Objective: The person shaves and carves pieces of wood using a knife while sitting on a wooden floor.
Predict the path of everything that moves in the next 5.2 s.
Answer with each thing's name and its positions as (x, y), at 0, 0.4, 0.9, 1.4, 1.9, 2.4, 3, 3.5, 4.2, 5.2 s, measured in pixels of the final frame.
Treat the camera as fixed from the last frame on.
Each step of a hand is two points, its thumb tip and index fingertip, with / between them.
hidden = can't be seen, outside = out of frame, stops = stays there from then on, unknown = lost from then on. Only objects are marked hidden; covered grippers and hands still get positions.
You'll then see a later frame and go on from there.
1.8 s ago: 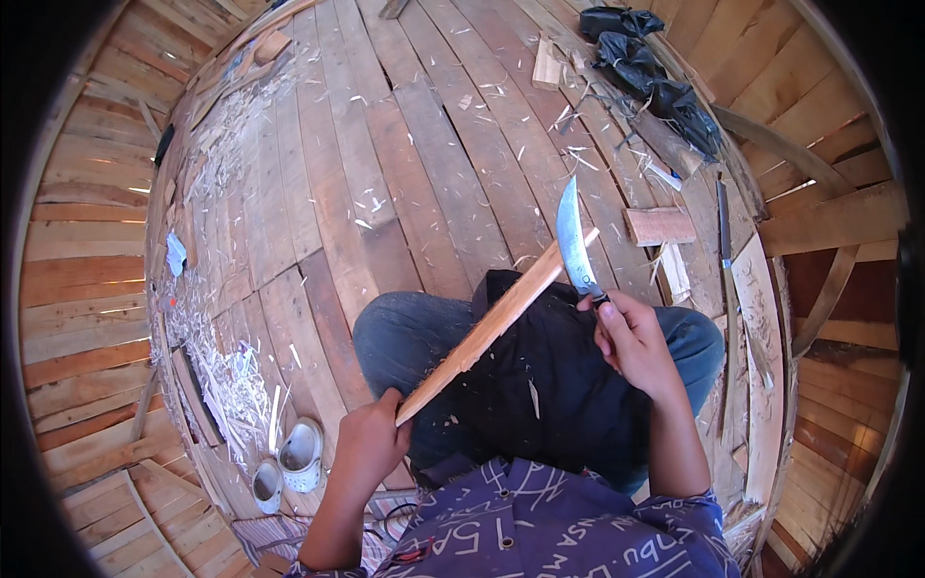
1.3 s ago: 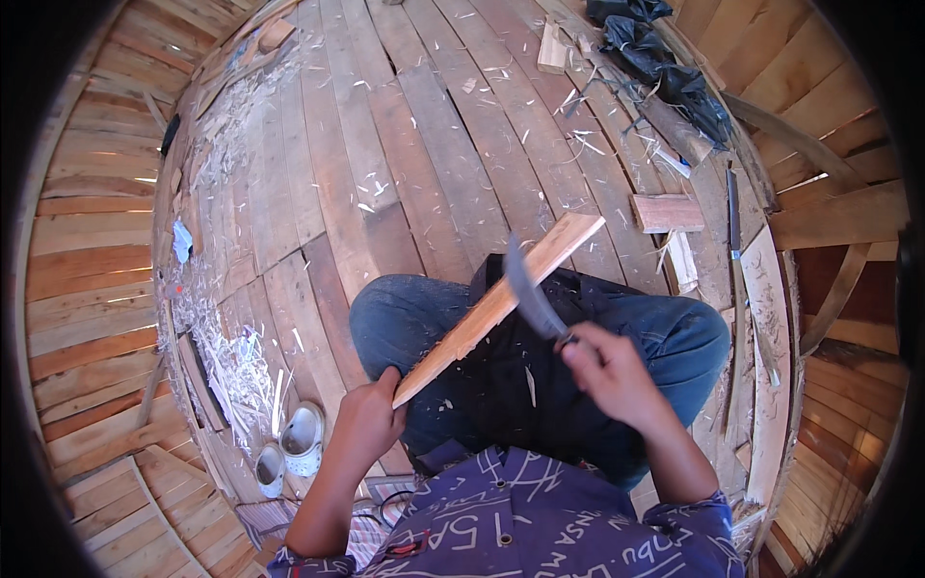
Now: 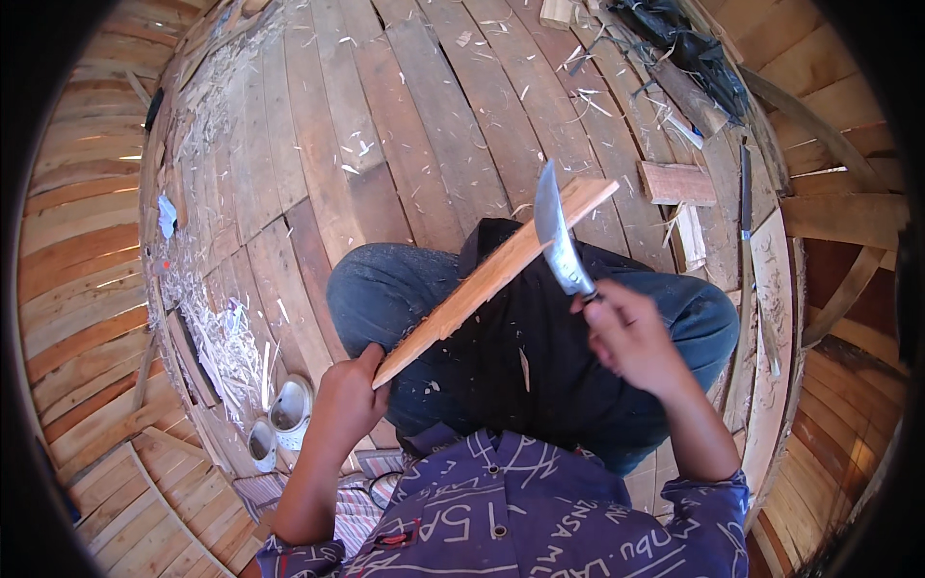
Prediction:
curved knife with wooden handle: (567, 266) (571, 283) (564, 285) (580, 299) (574, 291) (543, 310) (494, 368) (545, 313) (566, 289) (552, 304)
right hand: (587, 310)/(578, 320) (599, 316)/(595, 346) (584, 325)/(588, 342) (606, 322)/(601, 348) (595, 331)/(601, 354) (566, 352)/(573, 364) (537, 378)/(554, 385) (556, 362)/(566, 360) (564, 343)/(577, 332) (559, 369)/(568, 362)

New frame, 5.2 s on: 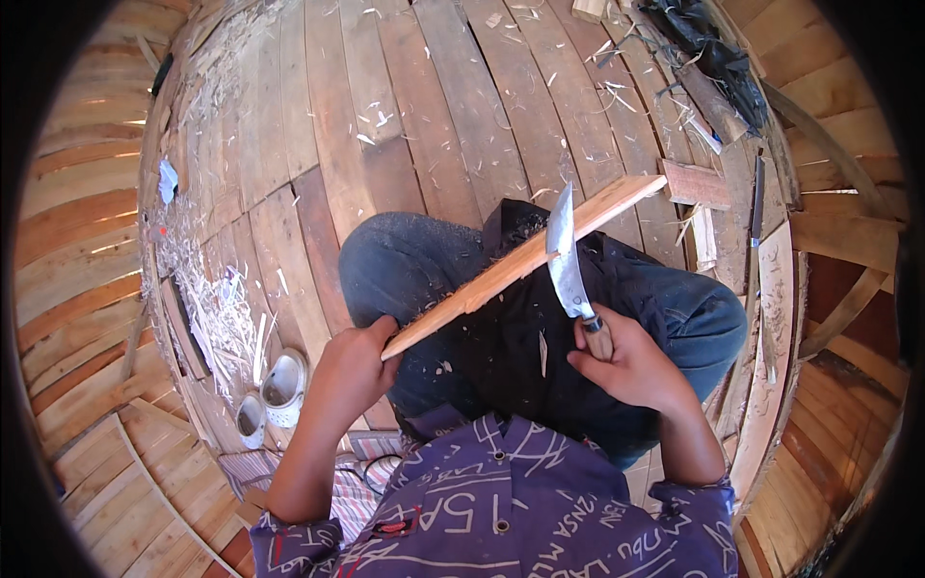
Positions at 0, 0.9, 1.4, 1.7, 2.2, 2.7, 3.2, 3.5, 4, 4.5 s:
curved knife with wooden handle: (572, 289) (683, 221) (690, 227) (694, 223) (686, 239) (688, 233) (681, 217) (648, 237) (586, 278) (577, 290)
right hand: (575, 356)/(585, 348) (615, 313)/(625, 305) (614, 314)/(626, 303) (620, 301)/(633, 287) (620, 295)/(633, 279) (594, 315)/(614, 301) (613, 302)/(631, 290) (602, 314)/(620, 299) (585, 338)/(604, 325) (570, 375)/(582, 359)

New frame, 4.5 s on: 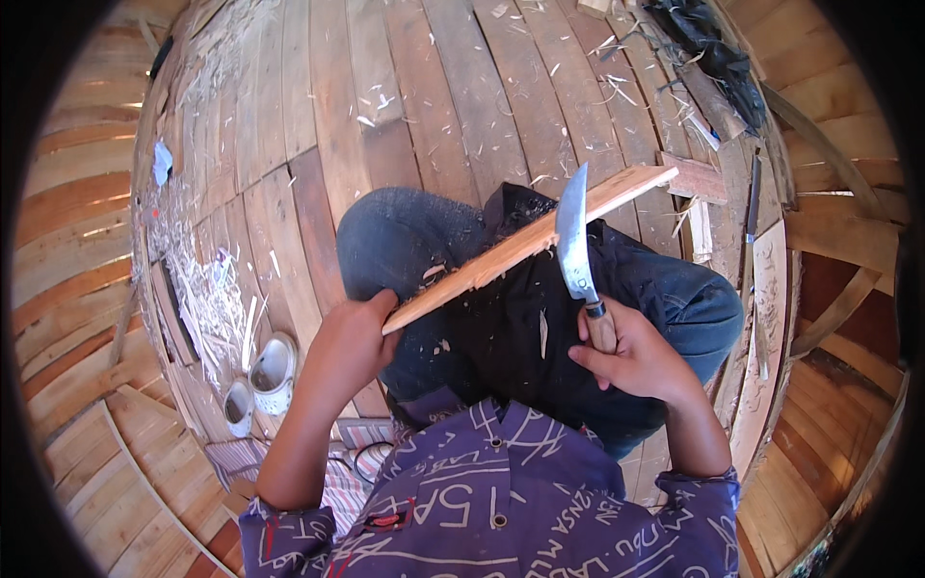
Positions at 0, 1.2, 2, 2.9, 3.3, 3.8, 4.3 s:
tapered wooden plank: (525, 244) (540, 181) (627, 258) (495, 211) (463, 187) (457, 197) (425, 223)
curved knife with wooden handle: (580, 272) (699, 271) (646, 285) (601, 184) (579, 138) (671, 144) (476, 189)
left hand: (398, 321)/(384, 321) (446, 330)/(439, 337) (486, 362)/(468, 330) (398, 326)/(376, 299) (397, 315)/(379, 301) (389, 314)/(382, 306) (388, 344)/(389, 349)
right hand: (572, 358)/(584, 341) (657, 324)/(668, 328) (648, 328)/(663, 318) (613, 221)/(640, 227) (591, 162)/(634, 178) (675, 176)/(685, 196) (500, 220)/(535, 225)

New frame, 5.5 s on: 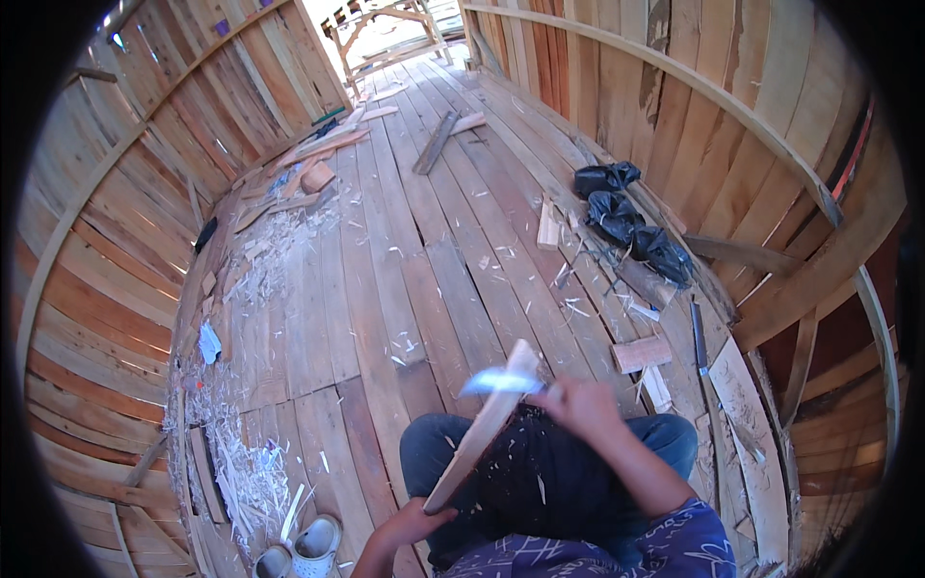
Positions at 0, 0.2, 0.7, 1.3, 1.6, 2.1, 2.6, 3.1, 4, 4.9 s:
tapered wooden plank: (486, 426) (501, 425) (495, 418) (480, 416) (479, 420) (463, 413) (466, 414) (471, 403) stops
curved knife with wooden handle: (517, 383) (702, 318) (678, 346) (505, 417) (593, 345) (571, 355) (535, 409) (557, 359) (551, 366) (510, 418)
left hand: (456, 513)/(451, 513) (465, 508)/(462, 507) (464, 500)/(459, 506) (440, 495)/(422, 477) (430, 501)/(413, 481) (417, 499)/(407, 485) (431, 497)/(407, 479) (437, 495)/(418, 483) stops
right hand: (556, 386)/(573, 382) (701, 331)/(705, 347) (679, 360)/(686, 366) (527, 441)/(537, 424) (604, 364)/(614, 368) (581, 378)/(588, 373) (554, 423)/(563, 411) (571, 377)/(590, 375) (566, 380)/(588, 381) (528, 429)/(547, 416)

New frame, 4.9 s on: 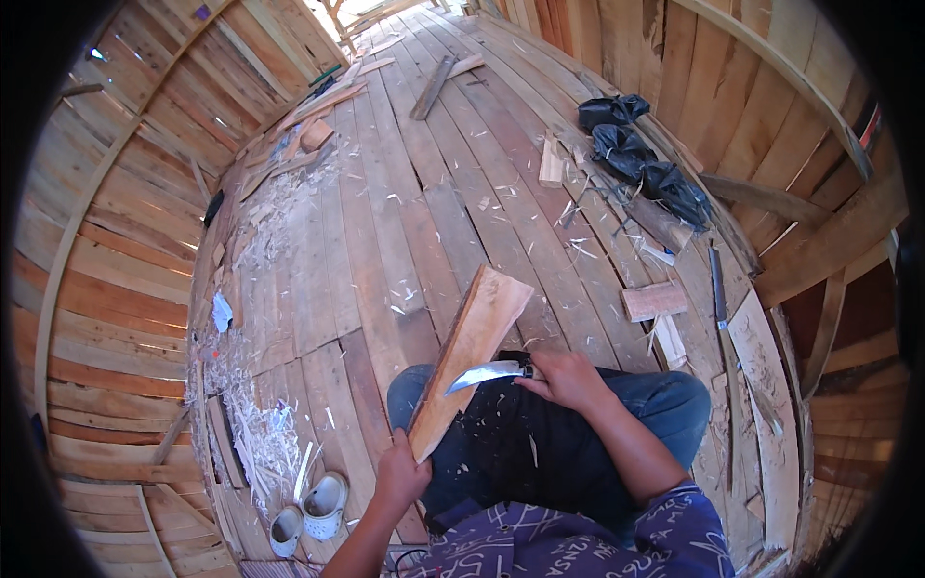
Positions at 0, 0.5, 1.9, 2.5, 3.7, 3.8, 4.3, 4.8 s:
curved knife with wooden handle: (500, 370) (588, 292) (574, 305) hidden (625, 275) (567, 310) (538, 339) (510, 367)
right hand: (519, 382)/(541, 368) (593, 320)/(603, 324) (577, 321)/(582, 334) (608, 307)/(605, 326) (619, 299)/(625, 321) (571, 329)/(587, 344) (609, 297)/(611, 322) (527, 366)/(559, 361)

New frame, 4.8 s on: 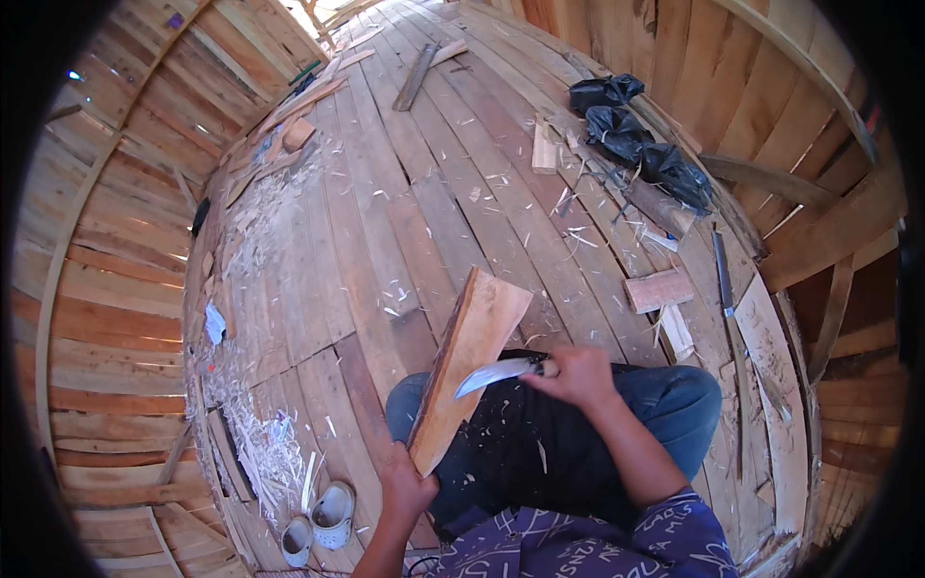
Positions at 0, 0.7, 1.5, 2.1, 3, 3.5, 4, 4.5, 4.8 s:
curved knife with wooden handle: (512, 368) (508, 360) (531, 340) (550, 324) (552, 347) (550, 356) (520, 425) (547, 351) (531, 372)
right hand: (530, 368)/(562, 359) (527, 359)/(556, 355) (595, 303)/(599, 330) (548, 352)/(568, 337) (571, 381)/(574, 387) (568, 390)/(564, 393) (549, 429)/(543, 432) (567, 383)/(560, 380) (557, 389)/(552, 387)

